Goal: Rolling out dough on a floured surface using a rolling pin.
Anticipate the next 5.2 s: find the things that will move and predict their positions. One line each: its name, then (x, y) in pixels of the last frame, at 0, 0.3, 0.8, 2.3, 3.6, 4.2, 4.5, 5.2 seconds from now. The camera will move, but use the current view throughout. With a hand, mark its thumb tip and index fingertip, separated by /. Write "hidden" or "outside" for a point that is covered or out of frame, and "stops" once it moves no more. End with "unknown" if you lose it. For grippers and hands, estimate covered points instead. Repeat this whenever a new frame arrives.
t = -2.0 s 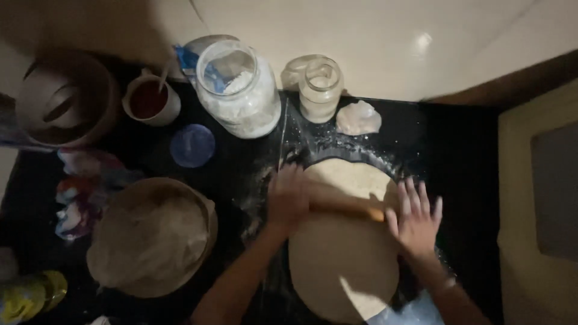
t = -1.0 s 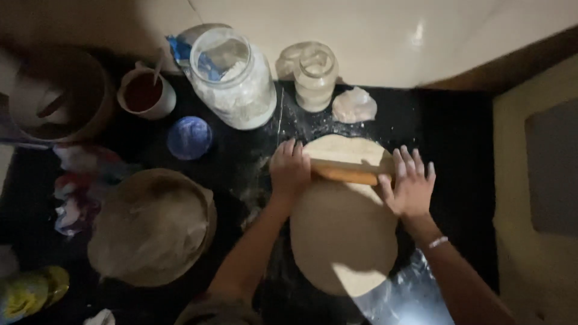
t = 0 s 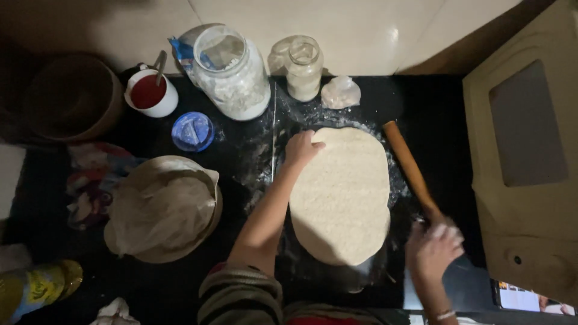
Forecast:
wooden rolling pin: (417, 182) (425, 186) (423, 172) (322, 247) (365, 250) (352, 214) (348, 176) (349, 161)
flat sheet of dough: (340, 196) (338, 195) (343, 182) (340, 194) (345, 196) (348, 192) (346, 190) (348, 177)
left hand: (322, 143)/(312, 136) (309, 148)/(298, 148) (287, 206)/(279, 206) (282, 236)/(277, 224) (329, 257)/(319, 234) (310, 215)/(297, 206) (305, 143)/(284, 123) (306, 127)/(291, 107)
right hand: (414, 226)/(431, 222) (370, 220)/(382, 214) (409, 148)/(428, 140) (380, 259)/(376, 250) (399, 253)/(413, 222) (395, 221)/(407, 197) (382, 154)/(399, 132) (384, 140)/(400, 118)

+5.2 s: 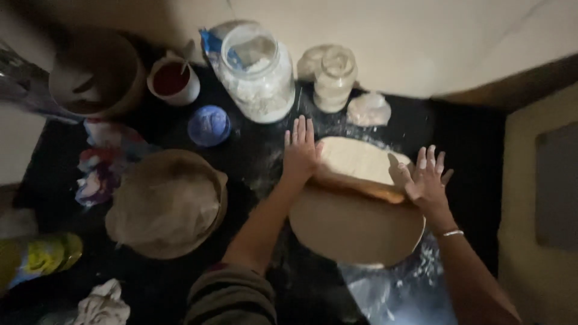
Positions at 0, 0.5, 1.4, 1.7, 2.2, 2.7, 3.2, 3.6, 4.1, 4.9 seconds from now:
wooden rolling pin: (361, 188) (354, 250) (341, 298) (335, 308) (357, 243) (374, 175) (373, 182) (379, 158) (362, 210) (450, 212)
flat sheet of dough: (357, 204) (354, 226) (348, 237) (348, 233) (355, 232) (355, 219) (358, 219) (361, 206) (357, 219) (354, 208)
left hand: (322, 146)/(310, 123) (304, 212)/(296, 187) (311, 285)/(298, 251) (299, 316)/(296, 288) (317, 240)/(305, 212) (335, 127)/(324, 133) (336, 153)/(322, 140) (331, 127)/(326, 125) (318, 219)/(312, 192) (322, 164)/(308, 156)
right hand: (401, 171)/(422, 150) (406, 243)/(425, 217) (368, 309)/(389, 278) outside/(390, 312) (393, 266)/(415, 244) (429, 151)/(437, 145) (411, 173)/(427, 157) (420, 141)/(429, 130) (394, 232)/(410, 208) (440, 249)/(450, 251)

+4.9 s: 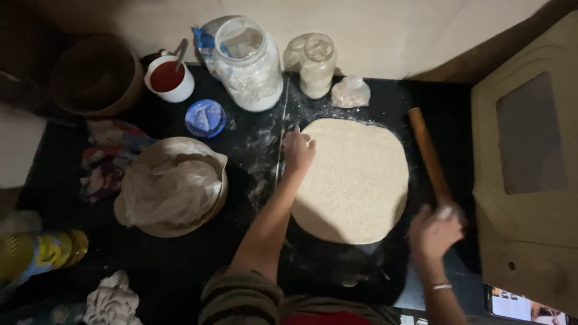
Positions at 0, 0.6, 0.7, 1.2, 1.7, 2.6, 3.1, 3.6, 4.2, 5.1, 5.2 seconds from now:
wooden rolling pin: (433, 169) (432, 175) (432, 175) (420, 174) (369, 186) (371, 191) (311, 171) (289, 155) (284, 147) (330, 159) (328, 152)
flat sheet of dough: (349, 181) (343, 189) (345, 196) (345, 205) (346, 199) (345, 207) (335, 195) (332, 194) (330, 196) (337, 194) (335, 189)
left hand: (315, 142)/(302, 135) (291, 171)/(286, 176) (290, 198)/(284, 201) (310, 201)/(293, 179) (369, 156)/(351, 129) (339, 175)/(330, 153) (303, 213)/(280, 195) (267, 172)/(243, 158) (274, 176)/(259, 165) (292, 147)/(278, 133) (289, 137)/(278, 133)
right hand: (428, 207)/(437, 207) (409, 188)/(416, 186) (409, 179)/(416, 175) (419, 195)/(426, 192) (369, 204)/(386, 191) (388, 212)/(390, 192) (336, 169)/(328, 146) (295, 134)/(292, 114) (292, 115)/(290, 104) (366, 121)/(372, 123) (366, 106)/(372, 117)

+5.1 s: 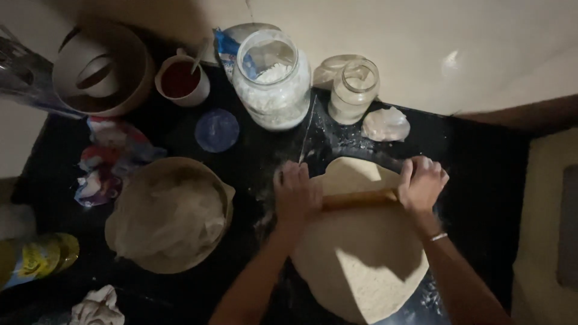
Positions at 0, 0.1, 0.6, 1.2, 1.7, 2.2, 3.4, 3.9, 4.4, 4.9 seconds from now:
wooden rolling pin: (358, 199) (356, 189) (360, 194) (371, 231) (362, 277) (368, 270) (434, 247) (376, 231) (388, 169) (381, 196)
flat sheet of dough: (359, 239) (358, 233) (360, 232) (367, 236) (362, 244) (363, 244) (379, 250) (368, 245) (376, 229) (376, 238)
left hand: (318, 182)/(305, 164) (316, 169)/(304, 162) (322, 180)/(313, 159) (328, 202)/(319, 188) (324, 275)/(321, 262) (328, 254)/(340, 247) (408, 208)/(400, 200) (340, 222)/(323, 212) (350, 127)/(341, 140) (354, 177)/(338, 151)
right hand: (406, 163)/(412, 164) (409, 145)/(412, 156) (402, 167)/(411, 155) (423, 212)/(431, 203) (399, 293)/(408, 265) (400, 316)/(416, 300) (455, 285)/(466, 268) (407, 235)/(428, 209) (428, 128)/(433, 134) (415, 187)/(435, 165)

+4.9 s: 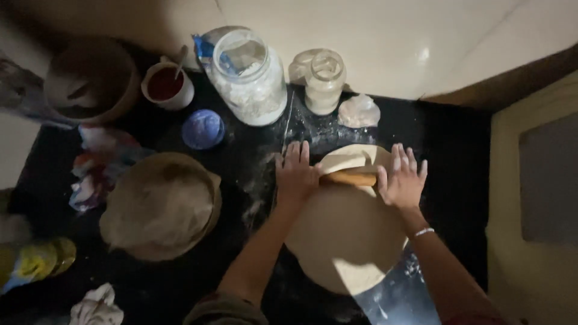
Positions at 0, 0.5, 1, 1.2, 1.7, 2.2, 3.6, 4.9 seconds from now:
wooden rolling pin: (349, 179) (348, 208) (340, 246) (342, 257) (314, 311) (358, 285) (400, 307) (284, 267)
flat sheet of dough: (348, 219) (345, 230) (349, 222) (347, 226) (339, 242) (344, 235) (350, 235) (322, 230)
left hand: (320, 163)/(303, 140) (333, 195)/(317, 187) (337, 177)/(333, 167) (327, 202)/(328, 183) (287, 284)/(289, 254) (324, 313)/(314, 296) outside/(369, 314) (314, 315)/(259, 292)
right hand: (379, 168)/(395, 145) (372, 225)/(385, 207) (370, 273)/(382, 264) (378, 267)/(393, 243) outside/(355, 320) (399, 277)/(393, 265) (454, 271)/(448, 270) (257, 242)/(251, 222)

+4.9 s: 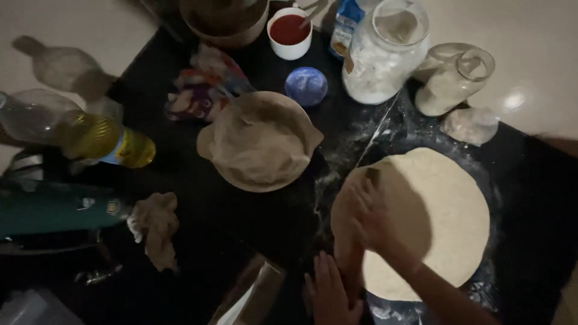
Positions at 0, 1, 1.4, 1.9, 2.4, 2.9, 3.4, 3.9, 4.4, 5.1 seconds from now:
wooden rolling pin: (359, 244) (312, 219) (419, 236) (431, 191) (431, 207) (428, 212) (528, 275) (533, 283) stops
flat sheet of dough: (411, 224) (413, 220) (420, 220) (426, 219) (428, 221) (429, 226) (415, 224) (413, 224) (428, 197) (433, 213)
left hand: (362, 301)/(326, 256) (303, 242)/(292, 228) (378, 229)/(379, 225) (402, 156)/(392, 125) (399, 185)/(395, 158) (384, 194)/(368, 189) (361, 172)/(354, 173) (438, 168)/(422, 158) (384, 174)/(371, 172) (374, 199)/(372, 180)
right hand: (344, 210)/(343, 187) (306, 180)/(315, 155) (433, 237)/(448, 225) (448, 179)/(471, 161) (442, 207)/(467, 182) (435, 231)/(444, 219) (512, 295)/(537, 291) (441, 272)/(467, 283) (521, 175)/(530, 174) (467, 271)/(490, 267)

